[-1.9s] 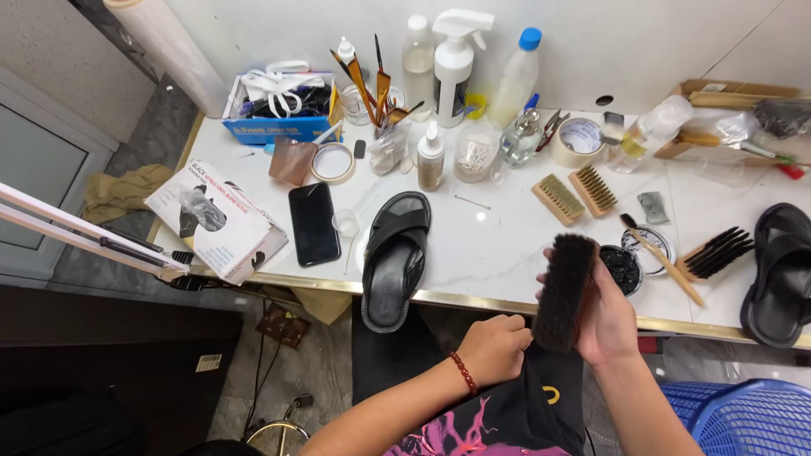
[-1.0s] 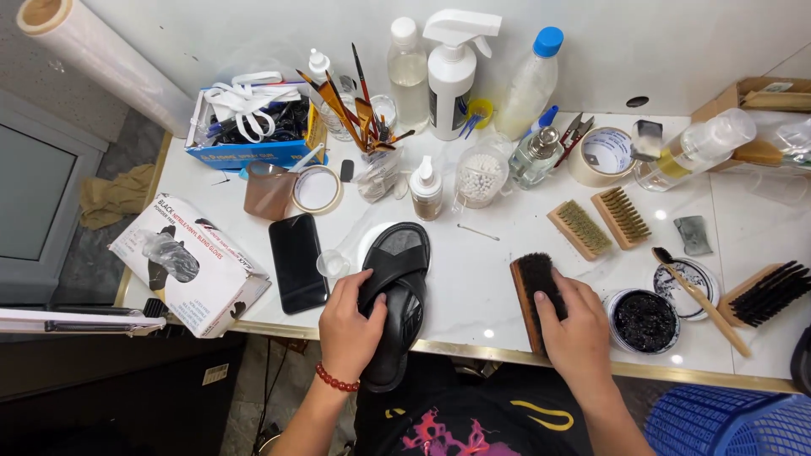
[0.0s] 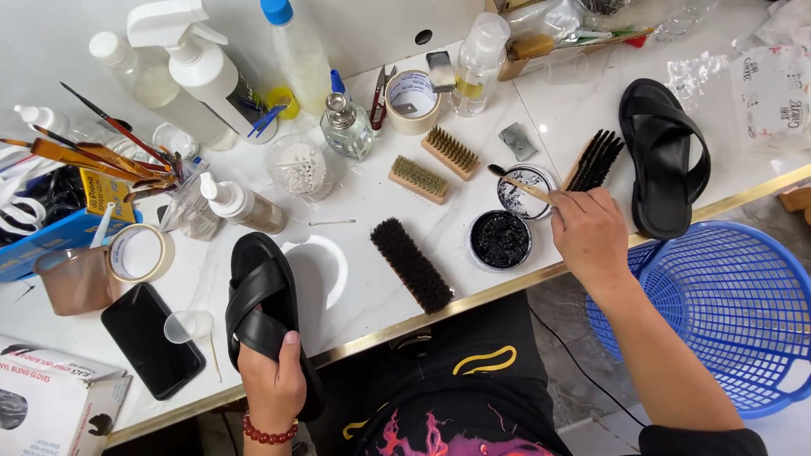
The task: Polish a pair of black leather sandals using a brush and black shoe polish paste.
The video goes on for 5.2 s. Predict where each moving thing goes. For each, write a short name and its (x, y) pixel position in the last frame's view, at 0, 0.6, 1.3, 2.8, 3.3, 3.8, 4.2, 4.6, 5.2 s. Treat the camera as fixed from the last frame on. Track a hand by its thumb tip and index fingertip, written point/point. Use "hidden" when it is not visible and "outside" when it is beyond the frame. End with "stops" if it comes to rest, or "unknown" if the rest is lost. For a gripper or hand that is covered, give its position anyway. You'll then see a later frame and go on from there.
black cross-strap leather sandal: (269, 319) (366, 355) (352, 365) hidden hidden hidden (357, 375) stops
bamboo toothbrush: (530, 189) (441, 340) (405, 366) (546, 232) (542, 234) (565, 239) (484, 368) (442, 382) (437, 379)
left hand: (291, 332)/(280, 318) (320, 383)/(326, 316) (299, 441)/(320, 331) unknown
right hand: (554, 211)/(552, 195) (419, 375)/(428, 378) (390, 419)/(394, 401) (563, 245)/(557, 232) (561, 248)/(554, 233) (573, 262)/(574, 248) (473, 374)/(472, 350) (431, 390)/(432, 368) (423, 386)/(424, 364)

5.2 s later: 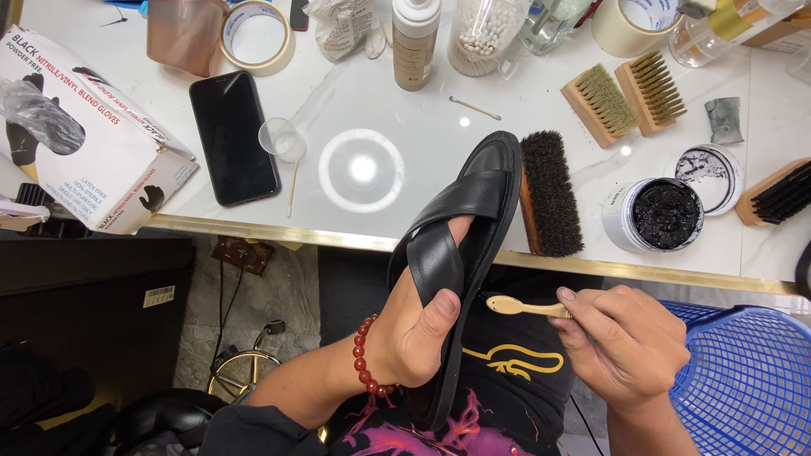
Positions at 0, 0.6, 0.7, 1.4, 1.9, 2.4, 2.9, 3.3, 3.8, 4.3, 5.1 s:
black cross-strap leather sandal: (460, 269) (456, 269) (456, 269) (462, 279) (468, 284) (473, 286) (474, 290) (475, 294) (476, 303) stops
bamboo toothbrush: (539, 309) (535, 306) (538, 310) (542, 303) (529, 326) (565, 283) (559, 290) (556, 299) (563, 302) (564, 308) (549, 325)
left hand: (449, 292)/(470, 207) (453, 297)/(466, 212) (452, 298)/(465, 214) (451, 294)/(478, 213) (452, 300)/(479, 225) (458, 306)/(484, 229) (458, 310)/(487, 233) (454, 317)/(488, 237) (456, 332)/(490, 247) (457, 341)/(491, 255) (455, 333)/(491, 248)
right hand: (547, 307)/(566, 286) (547, 304)/(566, 285) (550, 304)/(570, 285) (561, 305)/(576, 286) (563, 306)/(581, 289) (578, 292)/(598, 274) (576, 293)/(595, 276) (581, 290)/(601, 274) (588, 296)/(608, 279) (591, 303)/(611, 288) (578, 318)/(596, 302)

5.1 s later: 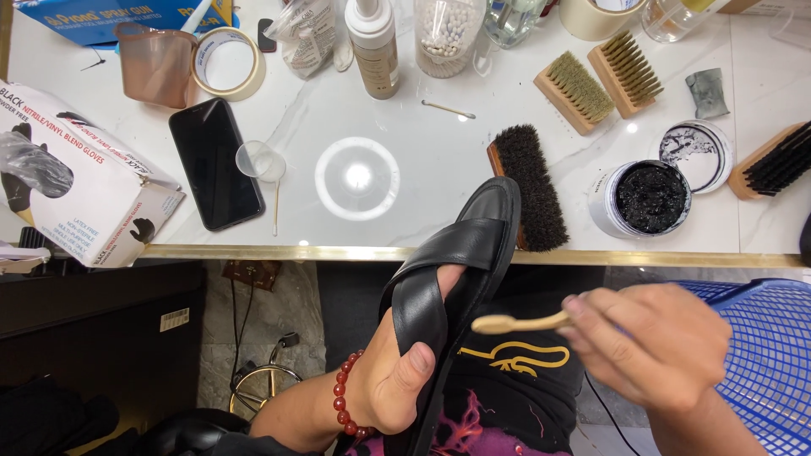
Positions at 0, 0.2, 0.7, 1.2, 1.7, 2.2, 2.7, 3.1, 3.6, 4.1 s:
black cross-strap leather sandal: (447, 312) (447, 308) (445, 304) (448, 301) (445, 295) (446, 295) (445, 295) (442, 295) (440, 284) (425, 263)
bamboo toothbrush: (530, 324) (537, 311) (508, 348) (530, 316) (493, 364) (497, 349) (496, 351) (509, 343) (482, 405) (478, 380)
left hand: (422, 345)/(460, 254) (421, 337)/(464, 253) (413, 315)/(466, 237) (419, 322)/(463, 246) (414, 314)/(461, 233) (417, 310)/(458, 233) (420, 318)/(459, 232) (419, 335)/(456, 240) (410, 314)/(451, 230) (401, 282)/(431, 204)
right hand: (559, 314)/(571, 297) (554, 316)/(566, 297) (546, 325)/(554, 305) (557, 315)/(566, 295) (535, 337)/(536, 316) (535, 334)/(539, 312) (534, 340)/(535, 314) (535, 346)/(540, 324) (516, 371)/(518, 349) (511, 353)/(514, 330)

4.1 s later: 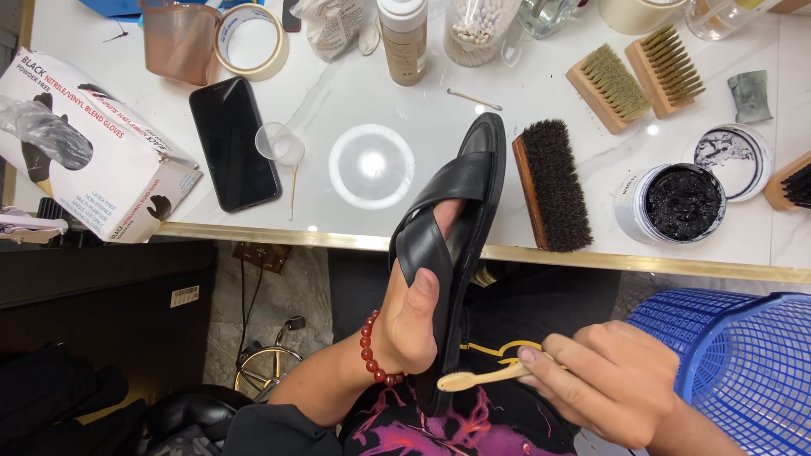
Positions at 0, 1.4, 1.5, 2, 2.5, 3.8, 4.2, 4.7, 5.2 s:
black cross-strap leather sandal: (450, 253) (458, 280) (463, 284) (455, 288) (456, 292) (458, 302) stops
bamboo toothbrush: (494, 375) (570, 249) (597, 219) (573, 264) (558, 301) (548, 307) (588, 249) (593, 237) (607, 228)
left hand: (425, 271)/(458, 193) (427, 309)/(474, 227) (427, 315)/(478, 233) (416, 321)/(469, 246) (416, 335)/(474, 260) (424, 331)/(481, 264) (415, 330)/(469, 265) (408, 333)/(468, 261) (414, 335)/(471, 260)
right hand: (529, 350)/(536, 327) (593, 249)/(610, 232) (607, 238)/(626, 221) (603, 263)/(624, 240) (605, 277)/(625, 258) (598, 284)/(610, 268) (604, 275)/(616, 255) (603, 267)/(616, 246) (617, 262)/(634, 240)

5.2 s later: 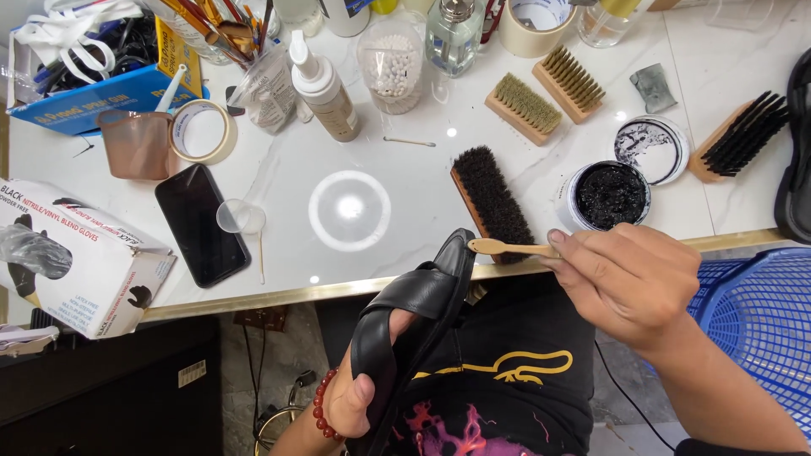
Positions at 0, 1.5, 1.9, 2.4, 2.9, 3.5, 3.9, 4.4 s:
black cross-strap leather sandal: (403, 342) (400, 328) (400, 328) (393, 319) (393, 307) (393, 299) (401, 303) (395, 300)
bamboo toothbrush: (522, 250) (484, 303) (455, 363) (456, 389) (448, 414) (459, 353) (443, 426) (438, 429)
left hand: (364, 384)/(418, 300) (364, 335)/(412, 267) (360, 331)/(408, 264) (357, 334)/(399, 261) (356, 318)/(396, 250) (359, 310)/(397, 245) (361, 307)/(405, 243) (359, 299)/(395, 238)
right hand: (540, 278)/(544, 257) (500, 322)/(497, 305) (486, 349)/(479, 327) (484, 380)/(474, 360) (478, 382)/(471, 364) (478, 370)/(473, 349) (478, 384)/(467, 364) (473, 387)/(466, 368)

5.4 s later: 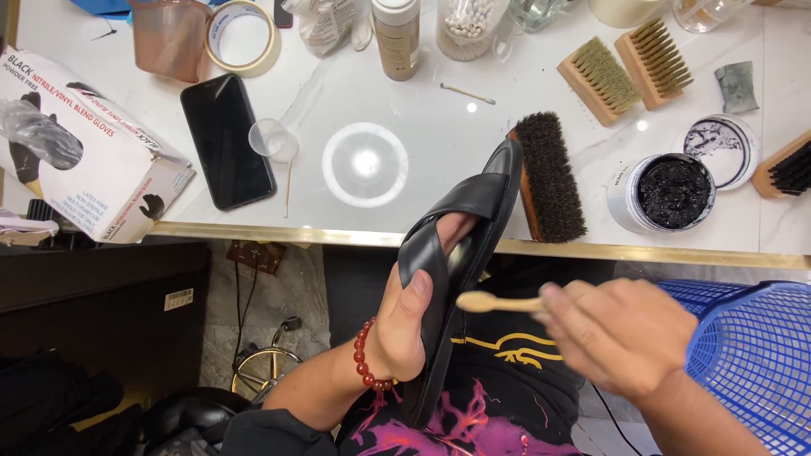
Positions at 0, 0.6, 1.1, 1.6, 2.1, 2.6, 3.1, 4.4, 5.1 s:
black cross-strap leather sandal: (456, 272) (461, 280) (463, 291) (477, 275) (479, 284) (477, 289) (465, 299) (476, 300) (438, 256)
bamboo toothbrush: (512, 304) (555, 263) (571, 251) (603, 273) (553, 330) (565, 316) (584, 303) (615, 251) (633, 247)
left hand: (422, 273)/(466, 206) (435, 302)/(474, 219) (436, 314)/(479, 234) (467, 361)/(490, 258) (473, 371)/(507, 268) (463, 351)/(499, 255) (434, 285)/(497, 234) (446, 309)/(503, 259) (356, 217)/(428, 189)
right hand: (545, 302)/(550, 285) (576, 281)/(582, 267) (589, 260)/(607, 241) (625, 260)/(645, 247) (585, 299)/(606, 273) (562, 308)/(591, 282) (593, 289)/(636, 260) (599, 254)/(659, 244) (662, 250)/(647, 251)

